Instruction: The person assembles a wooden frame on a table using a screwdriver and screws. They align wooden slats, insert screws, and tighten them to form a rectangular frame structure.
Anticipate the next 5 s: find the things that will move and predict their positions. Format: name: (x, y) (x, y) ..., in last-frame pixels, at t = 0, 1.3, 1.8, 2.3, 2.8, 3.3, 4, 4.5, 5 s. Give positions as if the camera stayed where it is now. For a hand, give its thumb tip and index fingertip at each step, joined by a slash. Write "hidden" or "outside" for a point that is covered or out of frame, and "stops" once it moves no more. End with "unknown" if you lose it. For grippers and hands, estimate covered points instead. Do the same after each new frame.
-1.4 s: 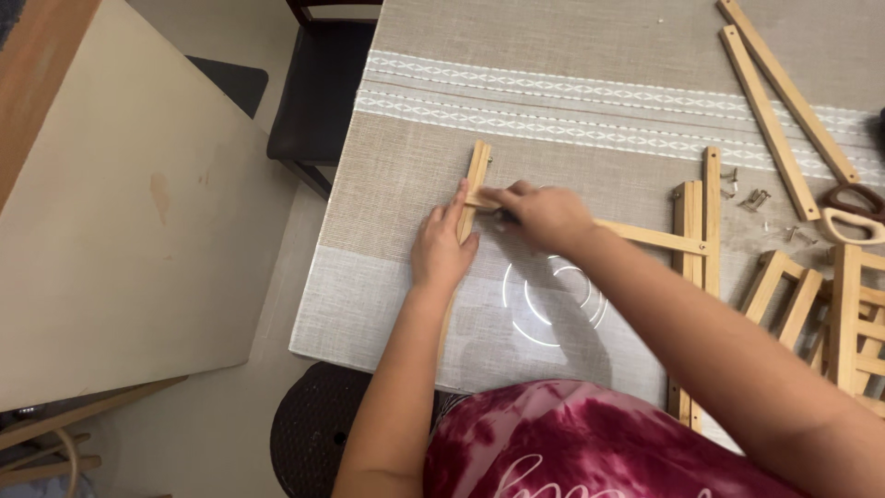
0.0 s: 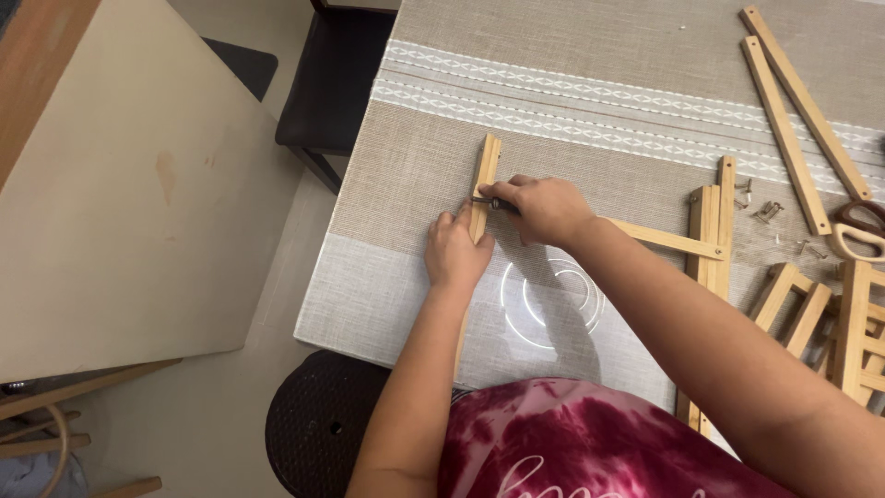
black screwdriver: (502, 206) (510, 181) (476, 194) (479, 184) (486, 178) (492, 172) (492, 170) (488, 169) (484, 171)
partly assembled wooden frame: (615, 228) (585, 218) (569, 218) (580, 218) (547, 210) (577, 215) stops
left hand: (489, 237)/(466, 199) (486, 198)/(483, 187) (486, 196)/(480, 183) (490, 198)/(477, 193) (491, 192)/(482, 177) (485, 184)/(489, 163) (498, 187)/(494, 156) (489, 187)/(491, 172) (484, 185)/(489, 168)
right hand: (511, 222)/(484, 192) (519, 188)/(511, 177) (494, 179)/(502, 170) (467, 183)/(482, 159) (468, 170)/(515, 168) (485, 163)/(504, 151) (482, 163)/(508, 150) (490, 178)/(488, 165) (489, 180)/(482, 159)

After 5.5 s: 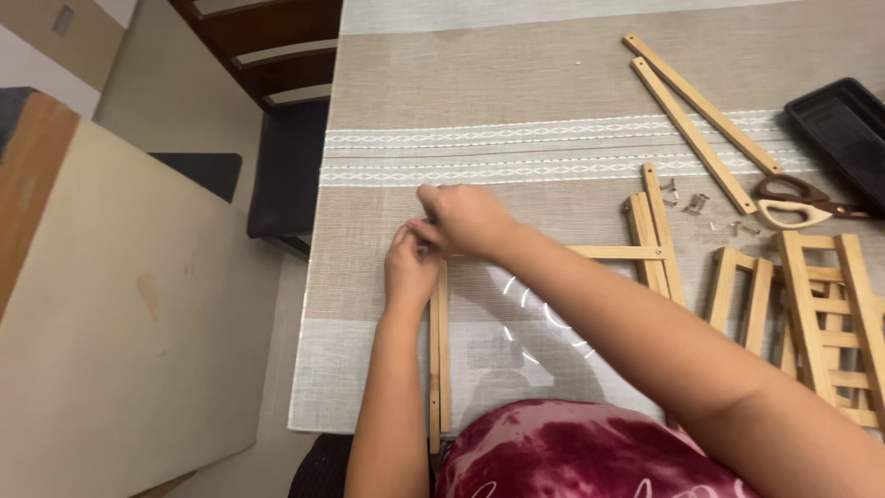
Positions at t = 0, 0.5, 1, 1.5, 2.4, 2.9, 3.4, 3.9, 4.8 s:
partly assembled wooden frame: (581, 252) (598, 257) (620, 252) (591, 252) (523, 259) (593, 259) (518, 260) (590, 256) (519, 255)
left hand: (443, 246)/(434, 228) (442, 240)/(439, 223) (449, 238)/(446, 213) (447, 245)/(444, 226) (445, 241)/(444, 223) (443, 245)/(436, 219) (442, 244)/(432, 211) (440, 234)/(429, 221) (455, 246)/(443, 239)
right hand: (413, 231)/(428, 215) (420, 230)/(439, 212) (441, 234)/(436, 221) (431, 229)/(461, 220) (435, 240)/(425, 226) (420, 237)/(443, 225) (441, 243)/(432, 227) (423, 236)/(441, 224) (447, 241)/(433, 228)

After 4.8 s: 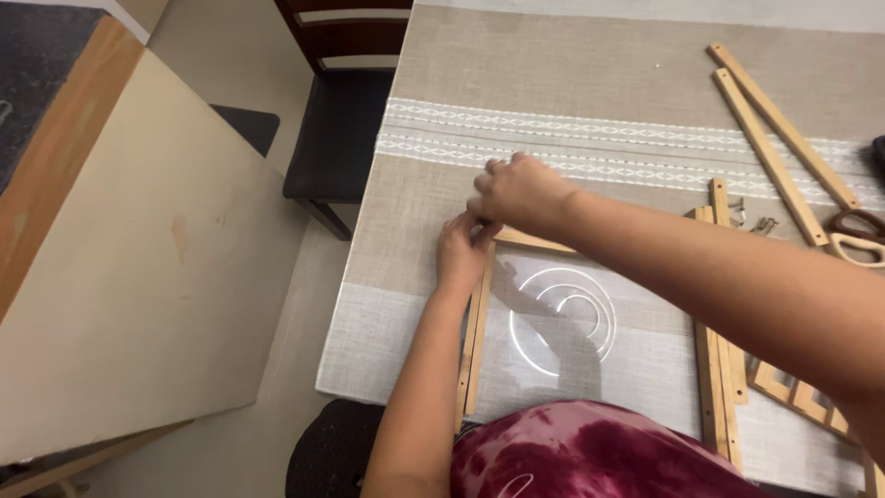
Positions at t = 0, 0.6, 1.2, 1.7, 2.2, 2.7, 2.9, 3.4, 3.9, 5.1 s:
black screwdriver: (478, 225) (472, 235) (475, 238) (486, 201) (494, 193) (484, 191) (479, 187) (467, 178) hidden hidden
partly assembled wooden frame: (564, 246) (479, 299) (647, 258) (592, 243) (603, 250) (598, 244) stops
left hand: (500, 227)/(489, 219) (502, 234)/(479, 231) (496, 235)/(480, 227) (497, 212)/(480, 185) (518, 167)/(504, 188) (494, 157)/(505, 183) (492, 157)/(496, 195) (487, 147)/(489, 174) (480, 156)/(493, 192) (497, 161)/(489, 199)
right hand: (498, 219)/(486, 205) (494, 232)/(484, 207) (496, 233)/(494, 214) (512, 203)/(505, 168) (520, 247)/(522, 228) (499, 237)/(522, 234) (499, 229)/(521, 233) stops

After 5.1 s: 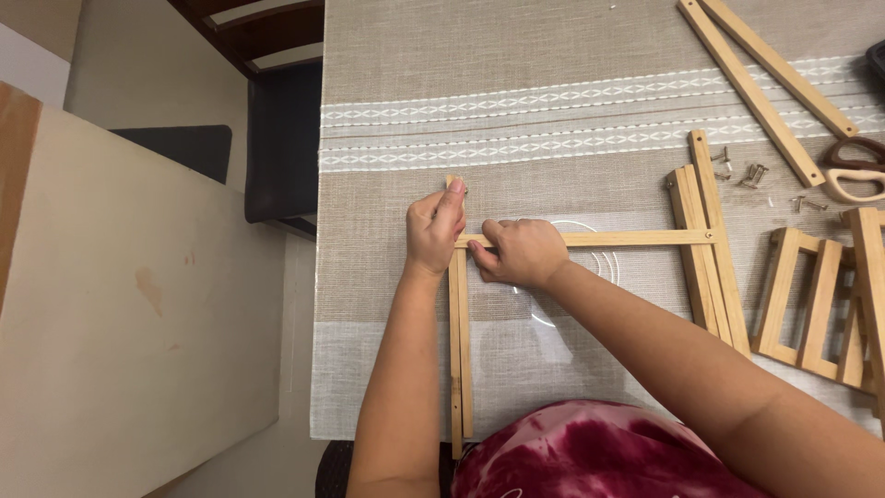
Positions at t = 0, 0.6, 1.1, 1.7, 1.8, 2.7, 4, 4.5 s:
black screwdriver: hidden (442, 223) (435, 223) hidden hidden (421, 311) (493, 271) (537, 306)
partly assembled wooden frame: (585, 238) (587, 240) (586, 239) (583, 240) (582, 241) (543, 141) stops
wooden slat with end holes: hidden hidden hidden hidden hidden (730, 369) (745, 284) (745, 284)
left hand: (454, 182)/(454, 225) (446, 182)/(461, 215) (443, 187)/(460, 224) (447, 190)/(453, 226) (448, 188)/(452, 226) (456, 293)/(435, 305) (530, 265)/(507, 239) (557, 285)/(543, 253)
right hand: (473, 246)/(499, 243) (472, 252)/(499, 242) (474, 247)/(499, 243) (475, 246)/(497, 242) (474, 244)/(497, 242) (705, 287)/(717, 248) (821, 182)/(818, 161) (837, 177)/(863, 130)

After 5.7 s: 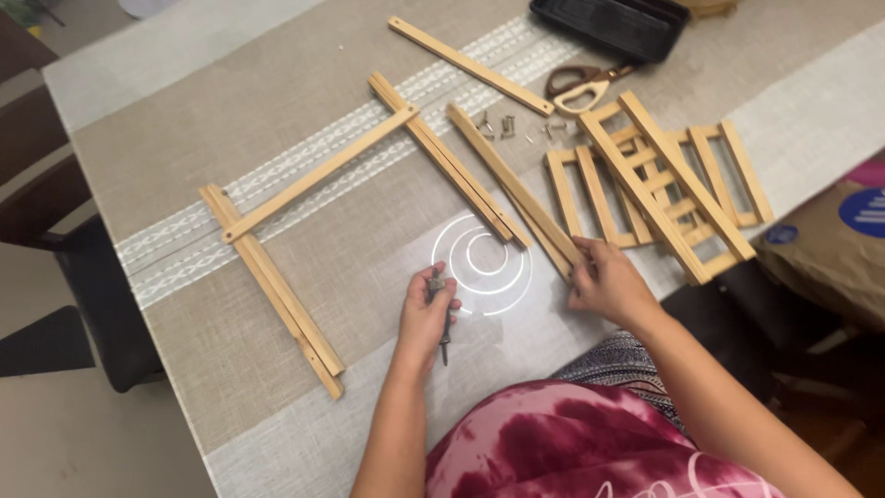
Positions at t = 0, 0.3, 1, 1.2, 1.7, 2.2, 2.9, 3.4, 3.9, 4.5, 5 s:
black screwdriver: (441, 315) (434, 326) (429, 316) (427, 315) (427, 312) (428, 312) (431, 321) (429, 325) (343, 402) (424, 320) (464, 317)
wooden slat with end holes: (514, 187) (506, 201) (502, 187) (517, 187) (514, 186) (518, 188) (399, 286) (406, 292) (413, 287) (405, 281) (405, 281)
left hand: (453, 282)/(444, 267) (446, 293)/(436, 279) (447, 299)/(436, 283) (447, 299)/(435, 284) (445, 297)/(433, 283) (444, 299)/(432, 285) (446, 313)/(433, 300) (444, 315)/(431, 305) (363, 386)/(333, 384) (439, 313)/(425, 291) (489, 315)/(498, 289)
right hand: (575, 265)/(580, 236) (597, 284)/(587, 262) (559, 271)/(568, 251) (564, 268)/(574, 249) (593, 255)/(587, 240) (562, 271)/(569, 240) (504, 241)/(478, 231) (497, 233)/(475, 218) (530, 234)/(497, 196) (527, 162)/(516, 144) (498, 143)/(497, 139)

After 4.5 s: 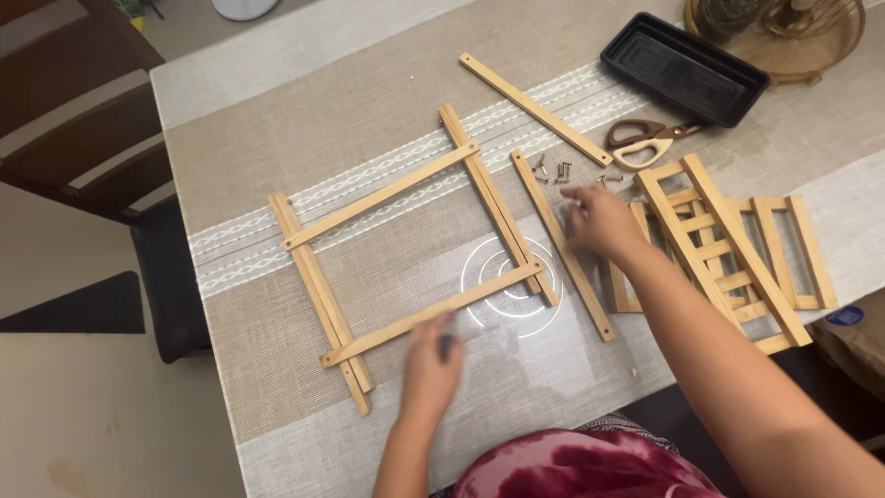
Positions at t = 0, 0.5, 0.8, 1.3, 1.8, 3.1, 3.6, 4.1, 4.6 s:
black screwdriver: (445, 344) (484, 349) (489, 345) (504, 342) stops
small metal screw: hidden hidden hidden (547, 159) (541, 229) (532, 252) stops
left hand: (460, 341)/(451, 317) (508, 353)/(522, 329) (539, 346)/(544, 309) (796, 488)/outside (709, 430)/(771, 425) (511, 279)/(515, 258) (511, 278)/(512, 259) (539, 268)/(532, 253) (532, 261)/(527, 257)
right hand: (573, 211)/(565, 192) (548, 187)/(548, 183) (554, 182)/(549, 174) (554, 172)/(546, 165) (548, 238)/(542, 228) (538, 255)/(535, 253) (532, 254)/(534, 257) (536, 257)/(531, 244) (550, 291)/(548, 294)

